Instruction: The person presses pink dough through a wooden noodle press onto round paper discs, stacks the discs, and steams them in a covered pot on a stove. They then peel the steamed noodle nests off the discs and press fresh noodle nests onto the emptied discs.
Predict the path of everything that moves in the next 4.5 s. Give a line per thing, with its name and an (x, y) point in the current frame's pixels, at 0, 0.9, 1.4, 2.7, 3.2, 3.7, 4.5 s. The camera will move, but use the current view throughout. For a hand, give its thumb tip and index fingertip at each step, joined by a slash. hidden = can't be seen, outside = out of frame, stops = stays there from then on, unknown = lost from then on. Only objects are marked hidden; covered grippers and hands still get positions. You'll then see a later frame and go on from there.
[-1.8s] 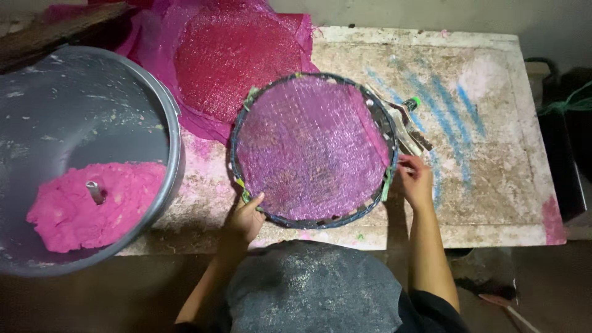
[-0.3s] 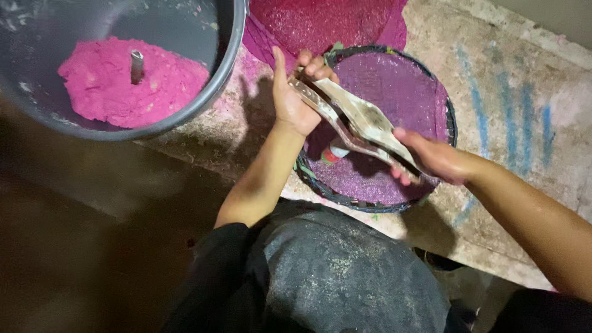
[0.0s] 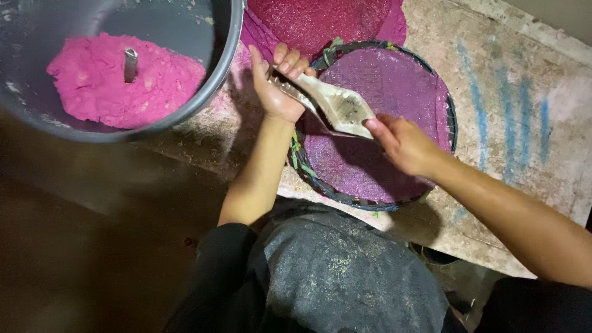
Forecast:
wooden noodle press: (339, 109) (344, 96) (360, 107) (208, 162) (103, 81) (95, 31) outside
left hand: (251, 48)/(277, 65) (257, 37)/(282, 56) (283, 47)/(308, 57) (163, 194)/(210, 172) (38, 137)/(71, 140) (122, 75)/(124, 68) (24, 38)/outside
right hand: (372, 124)/(373, 134) (378, 108)/(384, 124) (396, 118)/(403, 140) (242, 176)/(240, 114) (197, 33)/(176, 13) (88, 54)/outside (141, 94)/(125, 84)

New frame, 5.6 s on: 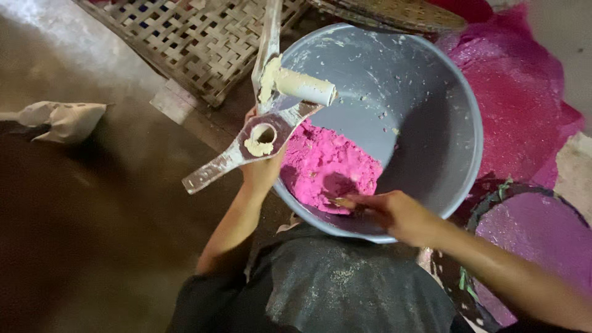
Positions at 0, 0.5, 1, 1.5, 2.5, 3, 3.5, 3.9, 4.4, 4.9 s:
wooden noodle press: (265, 120) (314, 129) (307, 121) (324, 125) (312, 92) (324, 121) (316, 122) (312, 111) (336, 128) (332, 126)
thin dough spatula: (350, 203) (390, 153) (379, 145) (363, 144) (350, 152) (389, 136) (393, 145) (406, 135) (408, 157) (416, 165)
left hand: (288, 130)/(277, 115) (320, 153)/(316, 119) (311, 143)/(314, 118) (321, 145)/(324, 111) (319, 115)/(312, 82) (335, 141)/(329, 102) (324, 152)/(322, 110) (323, 138)/(322, 101) (345, 157)/(346, 117) (333, 149)/(343, 113)
right hand: (362, 213)/(345, 193) (412, 162)/(397, 148) (413, 163)/(405, 149) (393, 166)/(386, 154) (360, 167)/(357, 145) (406, 134)/(414, 134) (413, 158)/(415, 148) (433, 152)/(438, 148) (376, 159)/(370, 145) (383, 163)/(381, 155)

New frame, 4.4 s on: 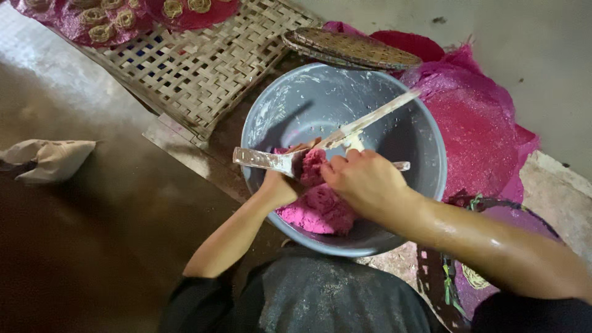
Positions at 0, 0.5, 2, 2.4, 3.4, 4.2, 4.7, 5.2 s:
wooden noodle press: (310, 152) (307, 151) (261, 104) (369, 171) (546, 306) (512, 306) (522, 308) (502, 283)
thin dough spatula: (361, 166) (368, 173) (307, 181) (308, 191) (308, 216) stops
left hand: (320, 178)/(318, 142) (309, 172)/(315, 138) (274, 123)/(250, 96) (336, 206)/(346, 196) (486, 279)/(512, 244) (453, 220)/(471, 211) (482, 229)/(502, 230) (457, 203)/(476, 214)
right hand: (341, 175)/(336, 162) (348, 178)/(346, 171) (321, 195)/(313, 177) (429, 157)/(427, 108) outside/(522, 322) outside outside (534, 325)/(505, 326)

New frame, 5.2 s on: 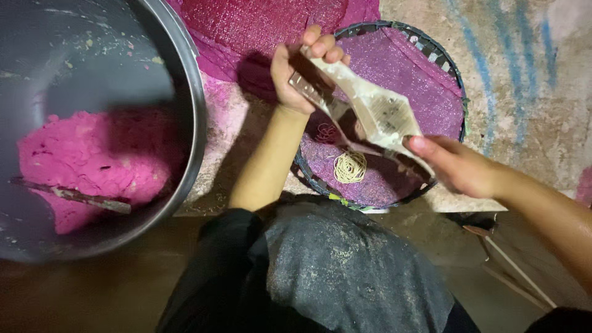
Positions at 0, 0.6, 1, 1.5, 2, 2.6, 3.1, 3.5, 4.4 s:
wooden noodle press: (370, 113) (369, 96) (367, 93) (370, 114) (356, 66) (361, 64) (366, 52) (390, 35) (405, 34)
left hand: (277, 42)/(305, 44) (281, 17)/(310, 22) (306, 73)/(326, 78) (278, 61)/(324, 43) outside outside outside/(340, 31) (315, 63)/(310, 41) outside
right hand: (411, 140)/(401, 145) (409, 128)/(401, 134) (407, 125)/(390, 128) (420, 135)/(389, 157) (399, 90)/(390, 112) (402, 79)/(394, 106) (412, 70)/(399, 84) (432, 65)/(408, 80) (439, 57)/(428, 77)

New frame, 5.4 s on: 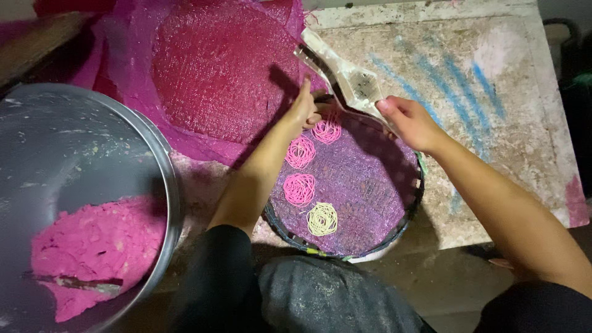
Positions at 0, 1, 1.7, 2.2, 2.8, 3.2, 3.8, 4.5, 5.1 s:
wooden noodle press: (352, 85) (342, 147) (348, 126) (355, 114) (409, 144) (436, 157) (217, 214) (109, 221) (15, 228)
thin dough spatula: (76, 283) (76, 283) (76, 283) (76, 283) (76, 283) (76, 283) (76, 283) (105, 260) (124, 244)
left hand: (308, 70)/(326, 86) (268, 92)/(289, 111) (278, 77)/(300, 88) (310, 118)/(313, 113) (304, 168)/(306, 157) (315, 156)/(315, 154) (254, 220)/(262, 172) (79, 245)/(95, 228) (50, 255)/(46, 243)
right hand: (383, 104)/(386, 120) (373, 154)/(378, 175) (380, 142)/(384, 151) (384, 135)/(383, 142) (429, 187)/(401, 183) (449, 209)/(418, 198) (289, 238)/(276, 184) (160, 195)/(137, 188) (131, 229)/(126, 212)

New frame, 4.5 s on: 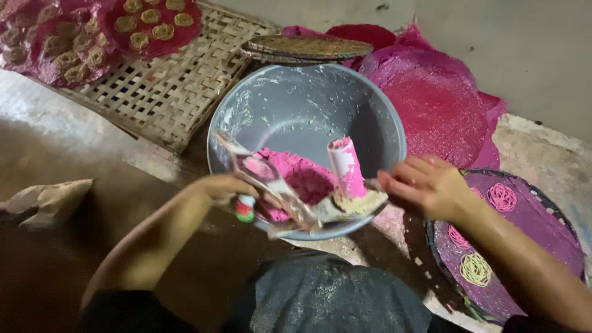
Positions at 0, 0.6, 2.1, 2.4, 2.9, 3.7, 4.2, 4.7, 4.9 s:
wooden noodle press: (310, 190) (241, 159) (269, 118) (271, 124) (276, 139) (222, 134) (232, 137) (282, 161) (279, 163)
thin dough spatula: (299, 215) (301, 211) (295, 141) (302, 144) (275, 148) (272, 161) (287, 195) (315, 154) (318, 153)
left hand: (257, 194)/(270, 189) (246, 189)/(247, 179) (283, 148)/(279, 132) (278, 152)/(278, 138) (268, 148)/(257, 111) (243, 135)/(222, 118) (249, 137)/(227, 118) (289, 181)/(274, 143) (288, 178)/(289, 147)
right hand: (387, 193)/(378, 179) (292, 205)/(293, 190) (316, 165)/(309, 142) (321, 156)/(315, 141) (315, 159)/(300, 150) (311, 177)/(298, 164) (311, 211)/(292, 194) (343, 164)/(333, 160) (317, 174)/(316, 167)

